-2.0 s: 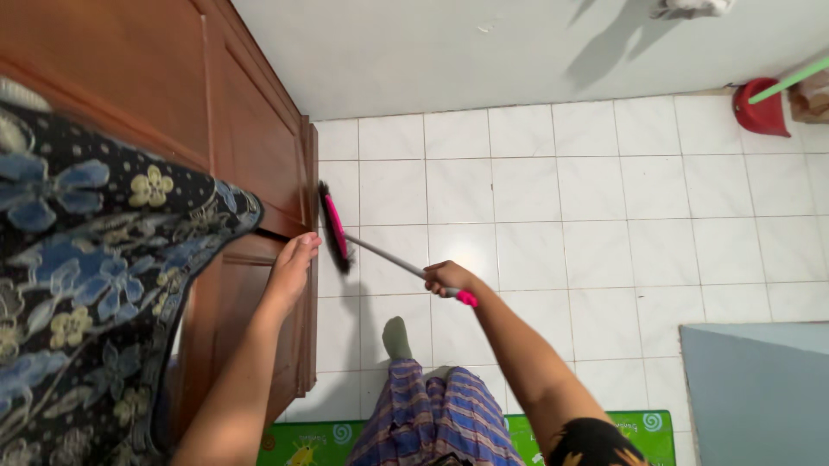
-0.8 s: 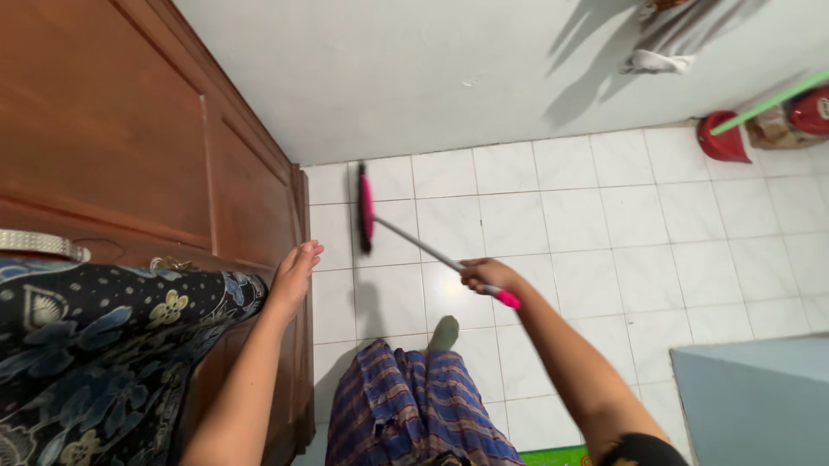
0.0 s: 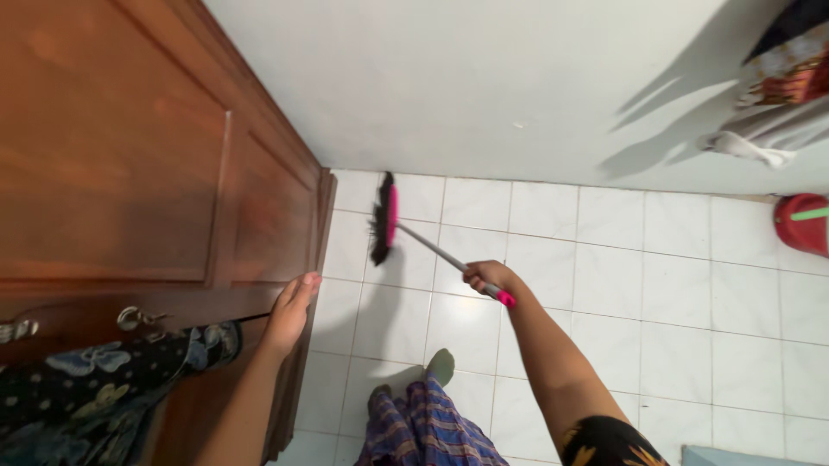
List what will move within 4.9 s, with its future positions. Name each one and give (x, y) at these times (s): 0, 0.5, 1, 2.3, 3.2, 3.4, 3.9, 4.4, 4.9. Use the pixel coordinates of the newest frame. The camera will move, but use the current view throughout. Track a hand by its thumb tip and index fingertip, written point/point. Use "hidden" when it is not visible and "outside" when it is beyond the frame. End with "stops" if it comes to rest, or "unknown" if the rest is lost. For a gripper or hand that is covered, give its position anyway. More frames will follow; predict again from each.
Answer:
pink broom with black bristles and grey handle: (426, 242) (556, 268) (411, 243) (423, 244) (522, 266) (462, 252) (374, 222) (479, 230) (370, 236)
left hand: (307, 278)/(317, 276) (357, 222)/(365, 221) (345, 234)/(350, 233) (347, 200)/(357, 202) (338, 173)/(349, 177) (312, 175)/(326, 177) (264, 233)/(278, 230) (265, 238)/(279, 233) (277, 232)/(290, 228)
right hand: (466, 271)/(463, 273) (576, 308)/(572, 311) (458, 277)/(451, 266) (477, 287)/(471, 276) (550, 315)/(547, 309) (520, 302)/(514, 289) (409, 249)/(404, 250) (513, 256)/(512, 260) (417, 258)/(414, 253)

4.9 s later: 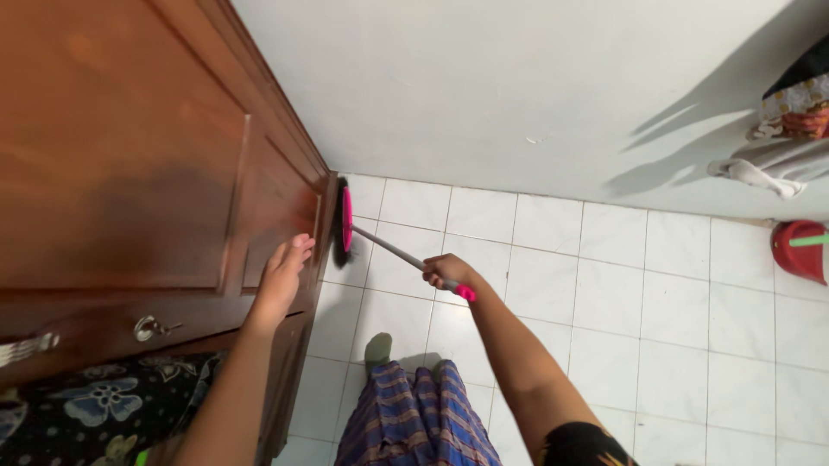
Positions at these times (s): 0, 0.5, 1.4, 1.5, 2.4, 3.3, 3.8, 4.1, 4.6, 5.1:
pink broom with black bristles and grey handle: (383, 245) (526, 264) (542, 350) (563, 358) (542, 276) (637, 312) (650, 350) (666, 308) (597, 311) (668, 368)
left hand: (297, 240)/(307, 235) (353, 214)/(361, 213) (472, 210)/(472, 213) (468, 211)/(467, 214) (512, 186)/(505, 190) (674, 219)/(658, 223) (667, 185)/(652, 193) (684, 171)/(667, 181) (694, 190)/(677, 199) (723, 218)/(704, 227)
right hand: (430, 269)/(425, 263) (548, 298)/(547, 304) (546, 395)/(543, 387) (558, 403)/(551, 403) (552, 325)/(548, 315) (634, 379)/(630, 367) (632, 391)/(624, 390) (647, 349)/(645, 345) (585, 356)/(584, 351) (626, 401)/(627, 395)

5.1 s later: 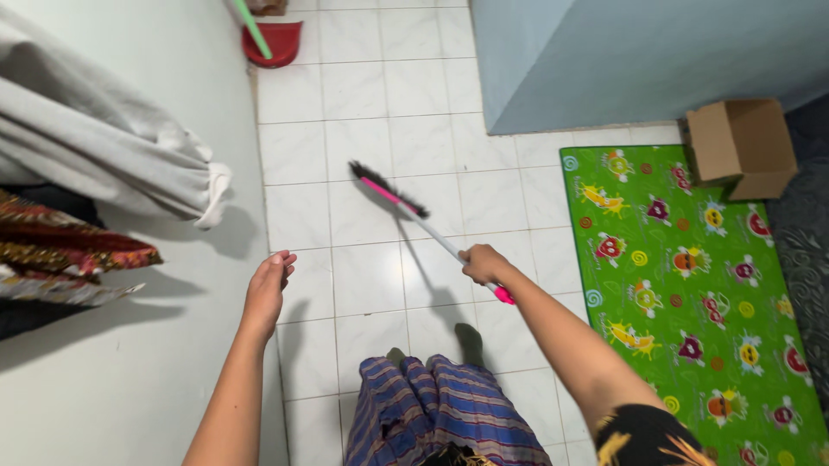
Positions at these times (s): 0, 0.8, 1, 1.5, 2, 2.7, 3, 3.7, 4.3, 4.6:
pink broom with black bristles and grey handle: (429, 229) (466, 256) (499, 244) (627, 320) (553, 302) (604, 313) (549, 300) (491, 204) (467, 215) (506, 202)
left hand: (276, 257)/(288, 252) (329, 246)/(337, 244) (359, 239)/(365, 237) (460, 254)/(457, 252) (448, 284)/(442, 278) (446, 226)/(445, 226) (414, 206)/(414, 210) (353, 155)/(359, 163) (364, 150)/(370, 157) (382, 135)/(388, 143)
right hand: (469, 270)/(462, 259) (505, 296)/(492, 288) (540, 289)/(536, 274) (629, 359)/(628, 364) (555, 327)/(555, 331) (611, 347)/(609, 354) (547, 334)/(543, 339) (511, 246)/(509, 249) (487, 254)/(483, 255) (535, 248)/(529, 247)

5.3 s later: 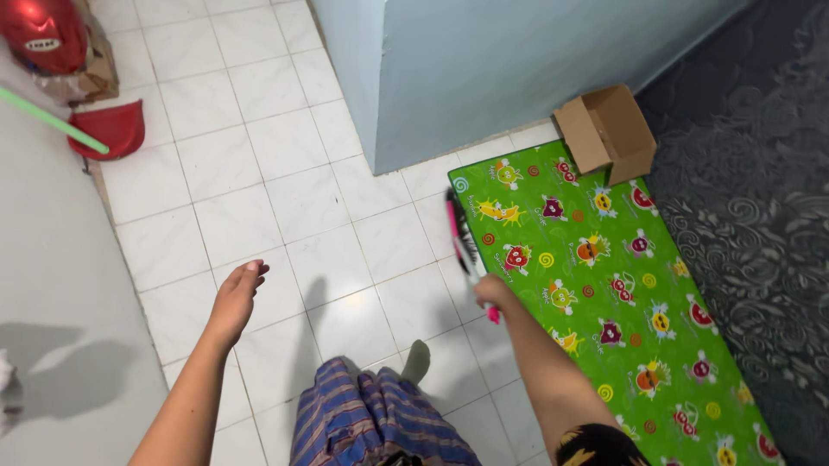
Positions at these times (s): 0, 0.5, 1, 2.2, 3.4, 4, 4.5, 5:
pink broom with black bristles and grey handle: (468, 263) (435, 240) (445, 228) (466, 227) (584, 145) (554, 128) (480, 167) (510, 176)
left hand: (253, 265)/(262, 262) (307, 235)/(312, 235) (286, 274)/(291, 273) (339, 219)/(341, 220) (427, 138)/(421, 148) (446, 170)/(439, 178) (406, 202)/(401, 207) (377, 228)/(375, 229)
right hand: (483, 306)/(483, 300) (473, 270)/(475, 273) (457, 261)/(459, 262) (515, 250)/(512, 252) (611, 159)/(603, 164) (569, 140)/(571, 142) (505, 178)/(507, 181) (543, 181)/(543, 184)

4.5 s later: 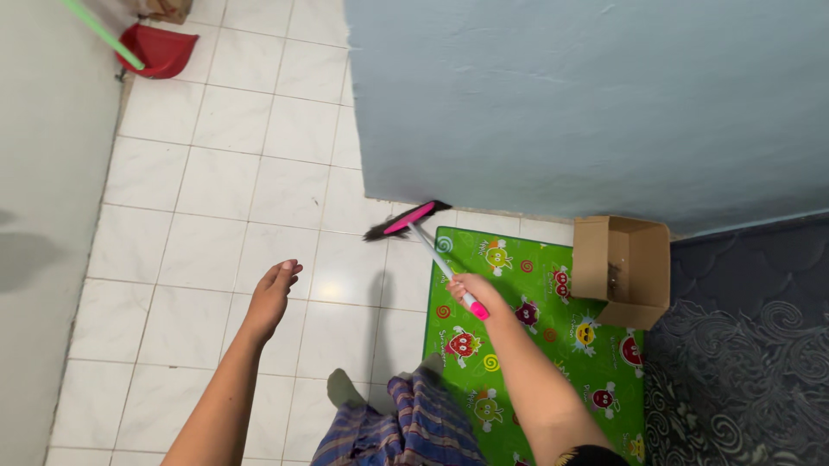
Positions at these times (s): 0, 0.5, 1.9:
pink broom with black bristles and grey handle: (431, 251) (450, 278) (325, 254)
left hand: (288, 263)/(296, 261) (242, 276)/(257, 272) (118, 365)/(142, 354)
right hand: (452, 275)/(451, 279) (480, 301)/(479, 305) (359, 276)/(358, 281)

